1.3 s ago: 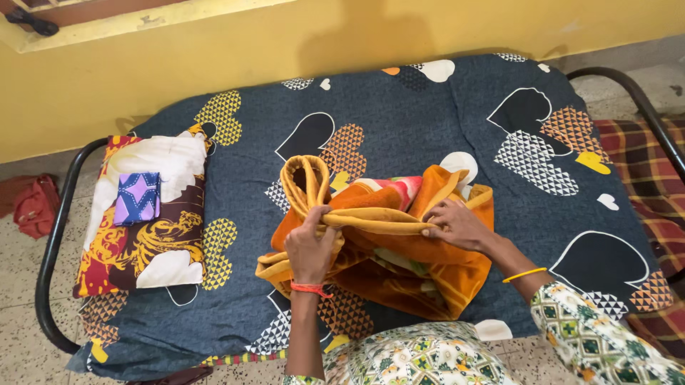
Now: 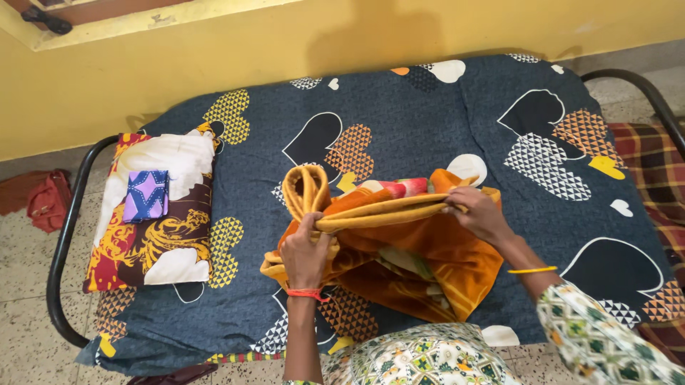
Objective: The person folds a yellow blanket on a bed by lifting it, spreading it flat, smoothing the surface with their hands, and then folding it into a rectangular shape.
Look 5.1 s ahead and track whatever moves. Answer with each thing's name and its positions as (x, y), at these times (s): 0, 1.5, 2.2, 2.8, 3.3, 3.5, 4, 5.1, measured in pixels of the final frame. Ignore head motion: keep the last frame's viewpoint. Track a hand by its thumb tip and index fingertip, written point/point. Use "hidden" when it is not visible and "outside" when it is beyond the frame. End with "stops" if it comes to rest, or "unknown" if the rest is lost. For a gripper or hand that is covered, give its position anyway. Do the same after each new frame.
left hand: (330, 227)/(320, 216) (324, 195)/(318, 181) (312, 197)/(302, 187) (300, 178)/(273, 163) (392, 243)/(389, 220) (385, 244)/(381, 231) (359, 242)/(357, 233) (338, 241)/(333, 229)
right hand: (445, 211)/(447, 204) (424, 260)/(414, 244) (453, 242)/(454, 231) (451, 197)/(469, 174) (398, 241)/(401, 222) (401, 257)/(412, 231) (446, 249)/(467, 260) (491, 227)/(496, 222)

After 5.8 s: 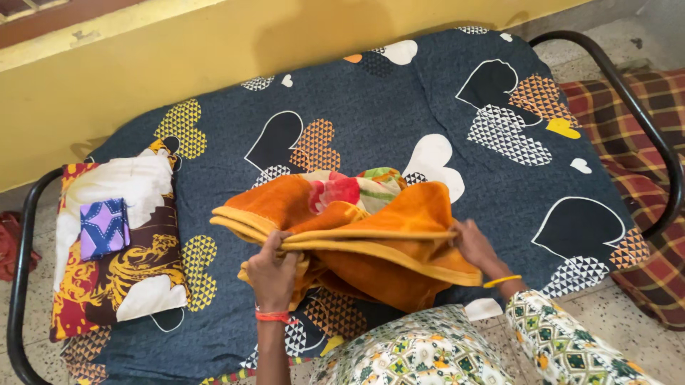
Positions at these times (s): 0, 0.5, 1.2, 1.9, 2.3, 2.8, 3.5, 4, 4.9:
orange-yellow floral blanket: (351, 235) (347, 244) (334, 245) (343, 251) (335, 250) (335, 250) (336, 252) (347, 249) (337, 245)
left hand: (296, 249)/(288, 235) (289, 226)/(279, 224) (292, 206)/(280, 201) (353, 256)/(339, 235) (386, 276)/(390, 252) (366, 266)/(366, 259) (358, 256)/(355, 247) (300, 239)/(280, 243) (351, 259)/(337, 244)
right hand: (454, 240)/(452, 231) (469, 250)/(469, 246) (403, 266)/(424, 234) (411, 229)/(414, 225) (376, 219)/(374, 222) (384, 235)/(384, 227) (381, 263)/(375, 246) (422, 209)/(422, 205) (368, 231)/(370, 222)

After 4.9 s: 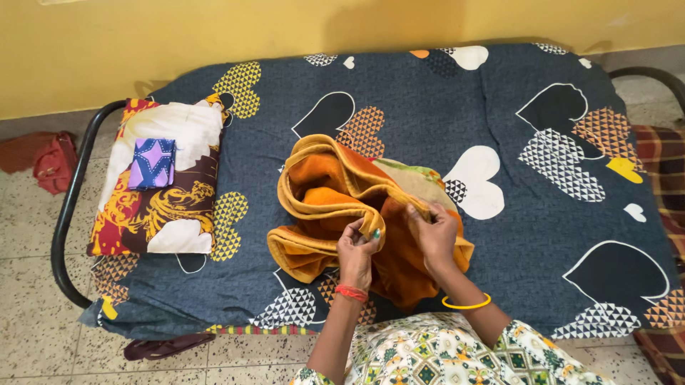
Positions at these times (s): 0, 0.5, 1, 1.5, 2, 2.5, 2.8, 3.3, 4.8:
orange-yellow floral blanket: (369, 219) (367, 216) (365, 215) (366, 215) (363, 214) (364, 215) (376, 213) (421, 194) (422, 195)
left hand: (379, 236)/(367, 219) (366, 224)/(368, 217) (368, 229)/(366, 227) (365, 230)/(365, 229) (369, 230)/(369, 230) (361, 223)/(381, 227) (382, 216)/(367, 190) (378, 205)/(375, 190) (228, 94)/(242, 79)
right hand: (405, 211)/(407, 203) (374, 240)/(386, 209) (384, 226)/(384, 211) (389, 222)/(390, 205) (377, 233)/(380, 210) (377, 239)/(387, 214) (418, 207)/(422, 201) (615, 95)/(593, 95) (614, 168)/(606, 140)

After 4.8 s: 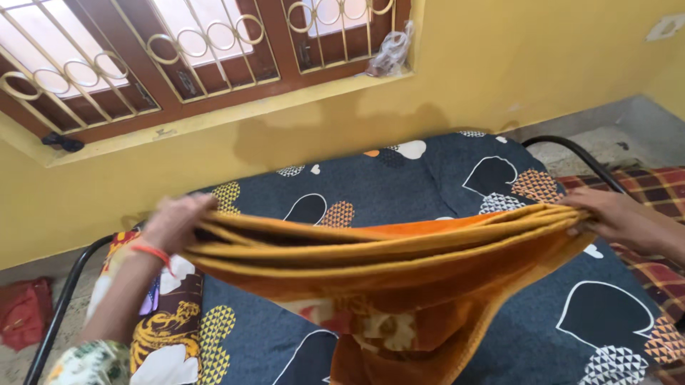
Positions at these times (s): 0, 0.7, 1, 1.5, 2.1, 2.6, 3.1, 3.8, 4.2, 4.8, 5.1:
orange-yellow floral blanket: (396, 289) (400, 296) (401, 299) (404, 299) (398, 300) (403, 295) (411, 286) (356, 196) (344, 177) (367, 247) (363, 246)
left hand: (200, 223)/(212, 207) (257, 267)/(271, 252) (259, 277)/(269, 266) (255, 285)/(277, 265) (259, 285)/(255, 275) (201, 289)/(211, 273) (202, 313)/(211, 276) (20, 129)/(39, 107) (59, 167)/(75, 139) (196, 264)/(194, 252) (199, 251)/(197, 240)
right hand: (570, 232)/(554, 206) (560, 241)/(545, 220) (564, 240)/(544, 219) (561, 241)/(545, 220) (541, 231)/(533, 223) (576, 216)/(562, 207) (601, 184)/(578, 161) (573, 5)/outside outside (510, 168)/(496, 161) (500, 189)/(485, 183)

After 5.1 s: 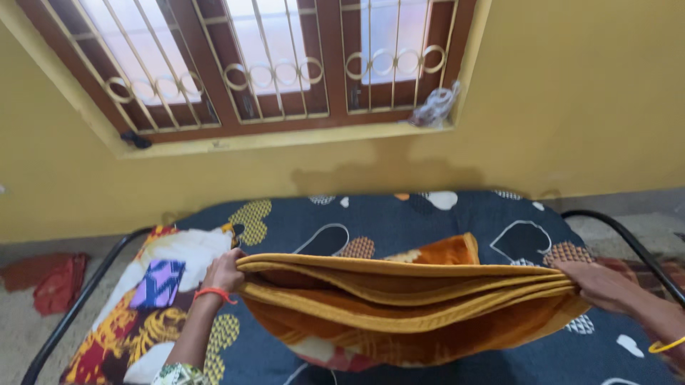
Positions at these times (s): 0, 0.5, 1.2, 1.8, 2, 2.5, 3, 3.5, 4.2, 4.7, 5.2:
orange-yellow floral blanket: (407, 310) (405, 323) (421, 187) (387, 194) (392, 244) (392, 278) (411, 252) (422, 131) (391, 280) (408, 310) (408, 310)
left hand: (244, 273)/(245, 261) (225, 334)/(227, 327) (225, 87)/(228, 76) (155, 192)/(171, 174) (208, 296)/(226, 268) (258, 329)/(261, 315) (271, 176)/(272, 169) (234, 76)/(220, 61) (279, 347)/(290, 323) (259, 371)/(259, 346) (337, 303)/(337, 283)
right hand: (575, 285)/(556, 273) outside/(583, 364) (611, 198)/(611, 182) (661, 194)/(645, 171) (594, 268)/(584, 248) (562, 332)/(555, 323) (574, 155)/(561, 143) outside/(681, 72) (524, 337)/(522, 320) outside/(546, 377) (454, 332)/(461, 322)

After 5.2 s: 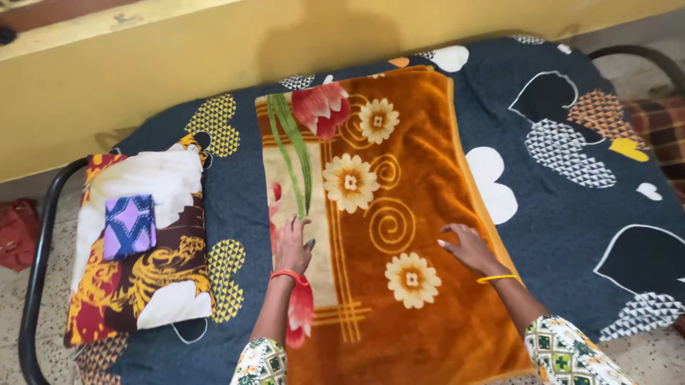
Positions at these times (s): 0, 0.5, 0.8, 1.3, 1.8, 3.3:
left hand: (312, 241)/(307, 220) (324, 199)/(325, 182) (347, 158)/(335, 139) (342, 166)/(334, 144) (345, 180)/(338, 161) (416, 122)/(423, 102)
right hand: (440, 243)/(444, 230) (395, 204)/(401, 190) (363, 179)/(358, 158) (491, 102)/(506, 91) (440, 115)/(448, 94) (441, 130)/(450, 116)

